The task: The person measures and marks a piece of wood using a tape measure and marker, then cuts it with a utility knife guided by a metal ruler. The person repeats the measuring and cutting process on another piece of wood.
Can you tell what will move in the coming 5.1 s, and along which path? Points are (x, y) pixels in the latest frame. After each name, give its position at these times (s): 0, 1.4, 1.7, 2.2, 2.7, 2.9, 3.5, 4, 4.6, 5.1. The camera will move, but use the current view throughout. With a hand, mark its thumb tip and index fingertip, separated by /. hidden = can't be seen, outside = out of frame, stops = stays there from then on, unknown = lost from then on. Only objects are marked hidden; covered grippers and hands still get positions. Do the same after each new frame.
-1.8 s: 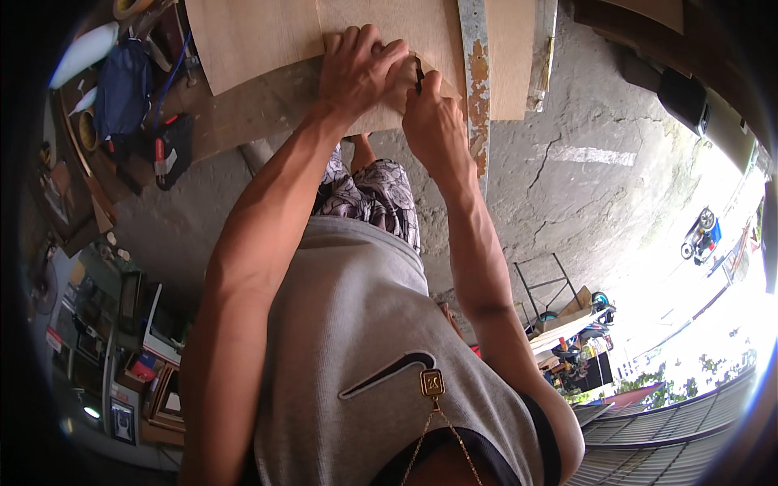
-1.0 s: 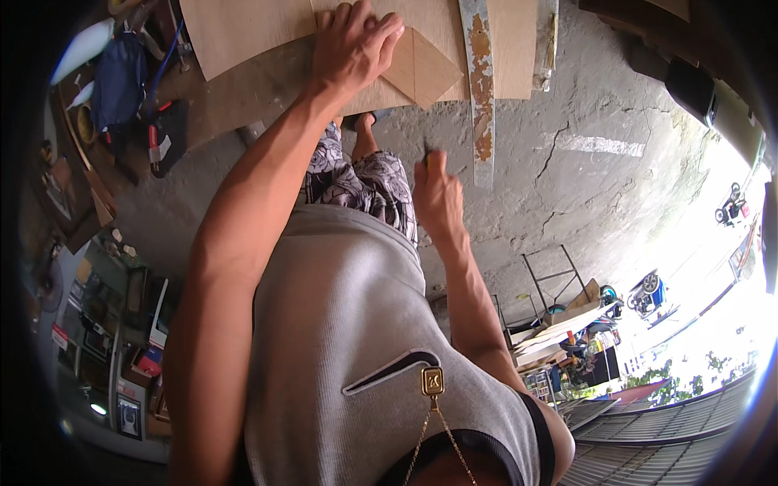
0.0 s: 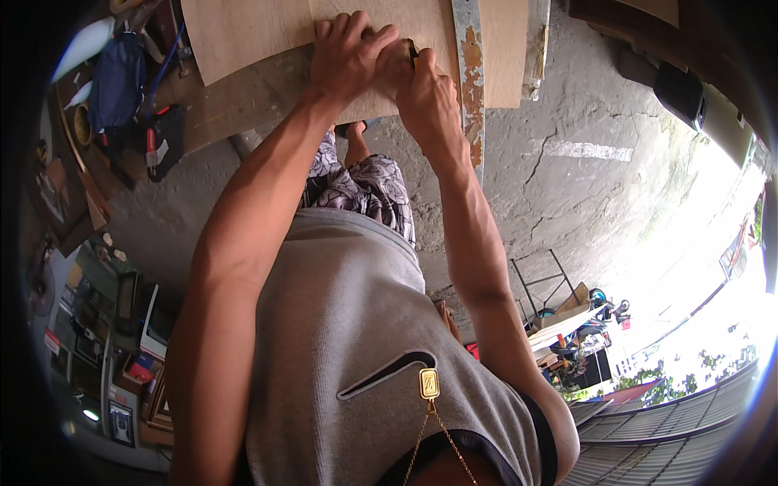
yellow utility knife: (413, 53) (404, 73) (403, 78) (400, 79) (399, 98) (399, 120) (425, 84) (410, 55) (408, 58) (404, 59)
left hand: (391, 44)/(392, 35) (417, 35)/(402, 13) (425, 51)/outside (421, 62)/outside (426, 62)/outside (431, 63)/outside (395, 5)/outside (392, 18)/outside stops
right hand: (407, 67)/(421, 71) (402, 94)/(412, 94) (402, 95)/(411, 97) (400, 103)/(408, 100) (397, 120)/(409, 120) (395, 140)/(407, 139) (413, 94)/(429, 93) (399, 78)/(412, 62) (398, 77)/(414, 73) (404, 71)/(413, 72)

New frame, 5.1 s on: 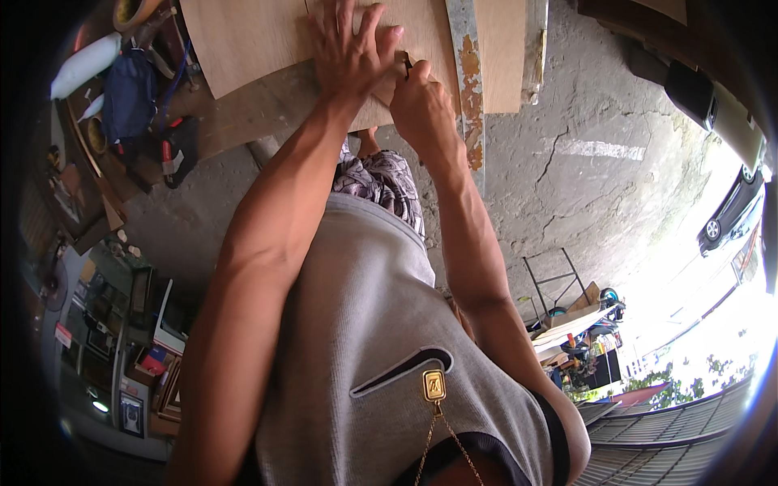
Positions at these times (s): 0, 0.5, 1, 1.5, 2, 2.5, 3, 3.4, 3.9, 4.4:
yellow utility knife: (407, 67) (409, 83) (405, 105) (436, 154) (412, 20) (414, 35) stops
larger triangular plywood piece: (384, 85) (387, 88) (388, 88) (392, 83) (383, 87) (376, 119) (288, 112) (199, 242) (147, 265) (120, 207)
small triangular plywood offcut: hidden hidden hidden hidden hidden (415, 142) (419, 48) (368, 55) stops
left hand: (395, 32)/(377, 7) (393, 34)/(377, 8) (393, 27)/(378, 3) (399, 21)/(386, 4) (394, 96)/(363, 60) (375, 84)/(365, 69) (277, 90)/(259, 58) (206, 245)/(205, 235) (163, 265)/(166, 258) (129, 226)/(116, 225)
right hand: (406, 81)/(415, 81) (408, 98)/(417, 99) (401, 126)/(412, 126) (424, 164)/(436, 159) (403, 28)/(417, 13) (406, 123)/(415, 82) (414, 32)/(424, 18) (249, 219)/(234, 199) (156, 244)/(144, 240) (129, 161)/(108, 162)

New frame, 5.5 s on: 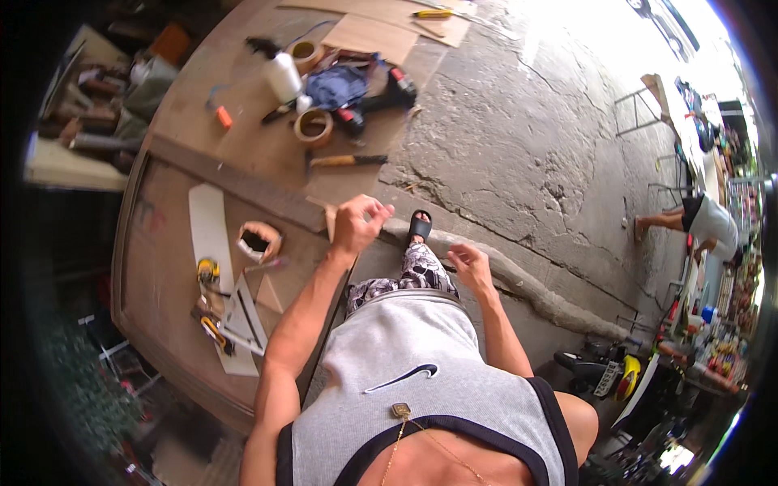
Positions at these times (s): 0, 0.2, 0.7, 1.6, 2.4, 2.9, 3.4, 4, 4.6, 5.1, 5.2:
yellow utility knife: (433, 13) (433, 13) (433, 13) (420, 13) (406, 8) (397, 6) stops
rectangular plywood panel: (371, 38) (371, 38) (371, 38) (397, 21) (505, 233) (433, 311) (292, 351) (243, 383) stops
black and yellow tape measure: (208, 271) (208, 271) (208, 271) (208, 271) (208, 271) (208, 263) (208, 256) (254, 394) (273, 390) (244, 384) (247, 380)
left hand: (388, 209)/(380, 212) (408, 114)/(397, 109) (357, 51)/(327, 36) (370, 19)/(356, 19) (545, 291)/(528, 293) (424, 381)/(418, 373) (272, 370)/(272, 369) (251, 414)/(242, 378) (276, 391)/(265, 384) (244, 376)/(240, 378) (248, 372)/(243, 376)
right hand: (449, 255)/(452, 245) (518, 204)/(524, 192) (523, 108)/(524, 106) (427, 18)/(419, 14) (390, 20)/(380, 3) (454, 258)/(438, 272) (219, 259)/(195, 260) (270, 383)/(248, 402) (261, 388)/(265, 377) (253, 300)/(251, 294) (253, 300)/(251, 293)

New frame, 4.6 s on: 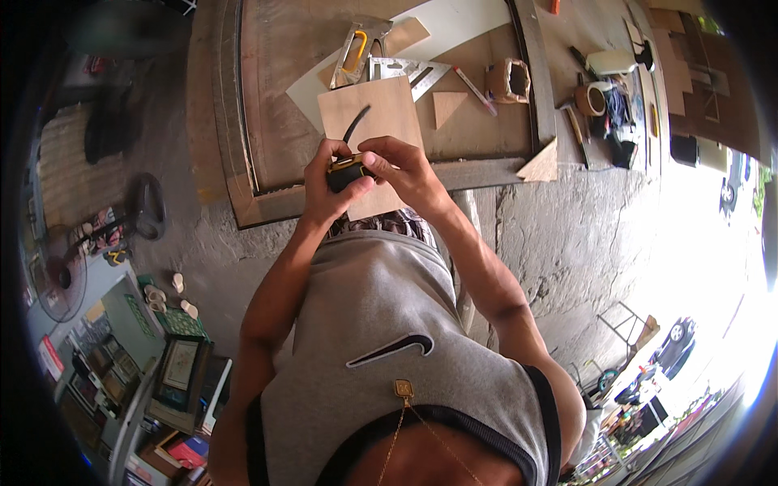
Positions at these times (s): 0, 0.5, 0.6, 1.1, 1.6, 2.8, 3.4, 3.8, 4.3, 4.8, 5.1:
black and yellow tape measure: (348, 173) (275, 127) (282, 129) (302, 121) stops
marker with red end: (475, 91) (475, 91) (475, 91) (475, 91) (471, 96) (419, 115) (435, 109) (418, 105) stops
left hand: (363, 179)/(347, 158) (289, 122)/(274, 120) (297, 124)/(278, 121) (330, 119)/(288, 114) (330, 117)/(288, 113) stops
right hand: (365, 157)/(361, 153) (412, 90)/(414, 85) (410, 90)/(413, 84) (405, 97)/(413, 89) (474, 111)/(476, 105) (415, 123)/(417, 119) (426, 93)/(409, 76) (385, 99)/(392, 102) (390, 104)/(397, 107) stops

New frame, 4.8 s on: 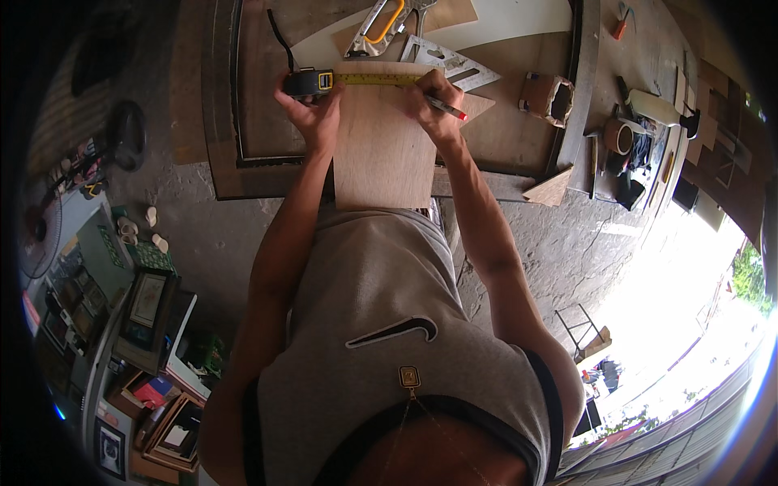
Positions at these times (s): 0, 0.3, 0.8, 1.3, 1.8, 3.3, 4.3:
black and yellow tape measure: (309, 83) (308, 82) (309, 82) (309, 82) (309, 88) (315, 148) hidden
marker with red end: (441, 104) (442, 104) (442, 101) (443, 99) (461, 109) (448, 183) (436, 177)
left hand: (347, 83)/(292, 71) (346, 83)/(291, 71) (346, 83)/(291, 71) (346, 83)/(291, 70) (346, 84)/(289, 74) (346, 146)/(293, 131) unknown
right hand: (410, 88)/(420, 94) (411, 88)/(421, 94) (413, 85)/(420, 93) (412, 85)/(418, 90) (438, 82)/(446, 74) (415, 159)/(422, 150) (405, 155)/(417, 158)

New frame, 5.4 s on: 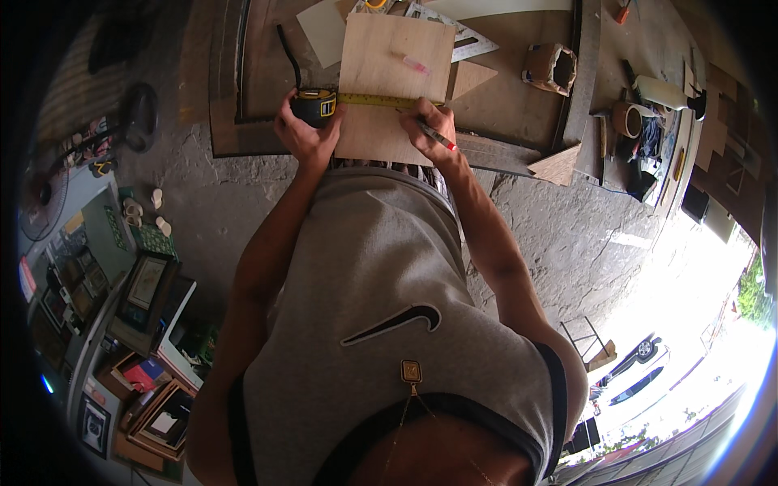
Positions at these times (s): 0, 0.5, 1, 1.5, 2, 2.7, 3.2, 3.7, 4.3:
black and yellow tape measure: (314, 106) (317, 97) (321, 75) (312, 11) stops
marker with red end: (435, 135) (484, 91) (493, 65) (508, 76) (550, 101) (452, 224) (425, 138) outside hidden
translucent pink marker cap: (413, 64) (413, 64) (458, 47) (459, 66) (438, 49) hidden hidden hidden hidden
left hand: (342, 109)/(293, 91) (351, 98)/(295, 79) (364, 82)/(308, 53) (402, 48)/outside (411, 56)/(412, 33) (406, 229)/(397, 220) (389, 120)/(391, 111) outside (339, 37)/(340, 45)
right hand: (403, 118)/(413, 120) (448, 56)/(462, 58) (450, 47)/(468, 41) (464, 55)/(480, 51) (574, 67)/(511, 74) (443, 236)/(444, 223) (480, 160)/(478, 154) (405, 200)/(400, 195) (417, 214)/(411, 215)

